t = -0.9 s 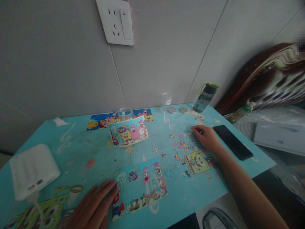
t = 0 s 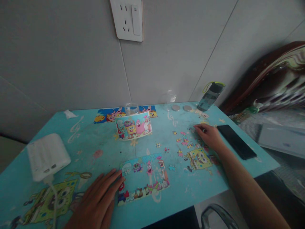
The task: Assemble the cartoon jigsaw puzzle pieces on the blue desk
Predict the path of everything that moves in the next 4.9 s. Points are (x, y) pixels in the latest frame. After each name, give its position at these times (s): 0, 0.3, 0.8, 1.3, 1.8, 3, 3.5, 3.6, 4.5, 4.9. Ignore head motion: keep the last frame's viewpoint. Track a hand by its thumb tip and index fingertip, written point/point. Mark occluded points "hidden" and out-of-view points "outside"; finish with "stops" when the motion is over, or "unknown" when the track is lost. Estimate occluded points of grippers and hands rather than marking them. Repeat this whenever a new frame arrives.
small light-blue jigsaw piece: (194, 127) (178, 158) (172, 170) (138, 170) (132, 164) (130, 170) stops
right hand: (196, 128)/(194, 128) (181, 157)/(180, 156) (174, 170)/(174, 169) (143, 172)/(139, 174) (138, 165)/(133, 164) (132, 175)/(131, 170) (134, 172)/(132, 166) (134, 172)/(132, 166) (133, 174)/(130, 168) (133, 174)/(130, 165)

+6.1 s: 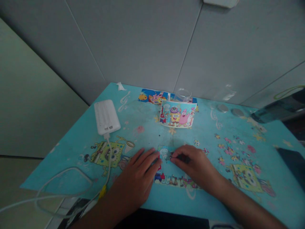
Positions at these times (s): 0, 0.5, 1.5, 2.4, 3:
small light-blue jigsaw piece: (170, 156) (174, 152) (174, 166) (167, 167) (166, 166)
left hand: (152, 172)/(163, 163) (152, 173)/(163, 163) (152, 173)/(163, 163) (160, 178)/(164, 163) (161, 182)/(164, 163)
right hand: (173, 159)/(172, 159) (178, 154)/(174, 152) (180, 165)/(175, 166) (171, 169)/(167, 169) (169, 169)/(165, 169)

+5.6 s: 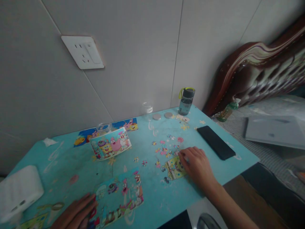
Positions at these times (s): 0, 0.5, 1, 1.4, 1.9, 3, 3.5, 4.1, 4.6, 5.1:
right hand: (180, 156)/(180, 158) (173, 154)/(171, 148) (169, 153)/(170, 148) (169, 153)/(170, 148) (169, 153)/(170, 149) (174, 148)/(173, 147) (178, 147)/(175, 149) stops

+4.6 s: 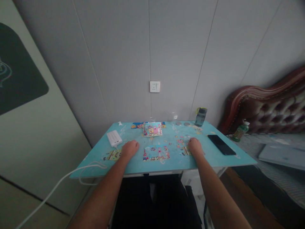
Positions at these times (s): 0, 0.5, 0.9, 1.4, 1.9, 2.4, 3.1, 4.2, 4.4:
small yellowish jigsaw piece: hidden hidden hidden hidden hidden hidden (177, 146) (163, 142) (161, 142)
left hand: (137, 143)/(136, 146) (137, 144)/(136, 147) (138, 143)/(136, 146) (137, 143)/(136, 146) (137, 143)/(136, 146) (137, 143)/(136, 146) (138, 143)/(136, 146) (160, 143)/(159, 138) (162, 142)/(163, 141)
right hand: (191, 142)/(190, 143) (191, 142)/(190, 143) (191, 142)/(190, 143) (190, 142)/(190, 142) (191, 140)/(189, 140) (177, 146)/(178, 146) (178, 146)/(181, 146) (165, 142)/(165, 142) (161, 141)/(161, 141)

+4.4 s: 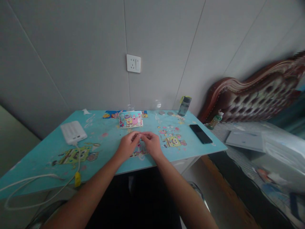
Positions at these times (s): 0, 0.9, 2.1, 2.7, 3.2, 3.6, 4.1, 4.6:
small yellowish jigsaw piece: (141, 135) (119, 138) (125, 143) (114, 139) (119, 141) (122, 143) hidden hidden
left hand: (141, 135)/(143, 134) (118, 139)/(122, 138) (124, 146)/(127, 144) (115, 141)/(116, 137) (120, 144)/(122, 141) (121, 146)/(124, 144) (122, 147)/(124, 145) (124, 147)/(123, 146)
right hand: (140, 135)/(140, 134) (177, 138)/(177, 137) (165, 137)/(165, 137) (166, 138)/(165, 135) (166, 137)/(167, 137) stops

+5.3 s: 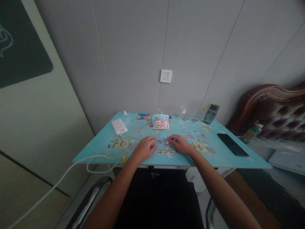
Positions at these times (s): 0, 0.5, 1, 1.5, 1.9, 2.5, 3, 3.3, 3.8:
left hand: (156, 145)/(158, 142) (160, 150)/(163, 143) (160, 150)/(164, 143) (160, 150)/(163, 143) (160, 151)/(163, 144) (159, 148)/(163, 143) (154, 144)/(158, 141) (151, 142)/(151, 142) (151, 143)/(150, 145)
right hand: (169, 141)/(166, 142) (165, 140)/(163, 141) (170, 138)/(169, 137) (163, 144)/(163, 141) (166, 141)/(165, 141) (170, 136)/(169, 137) stops

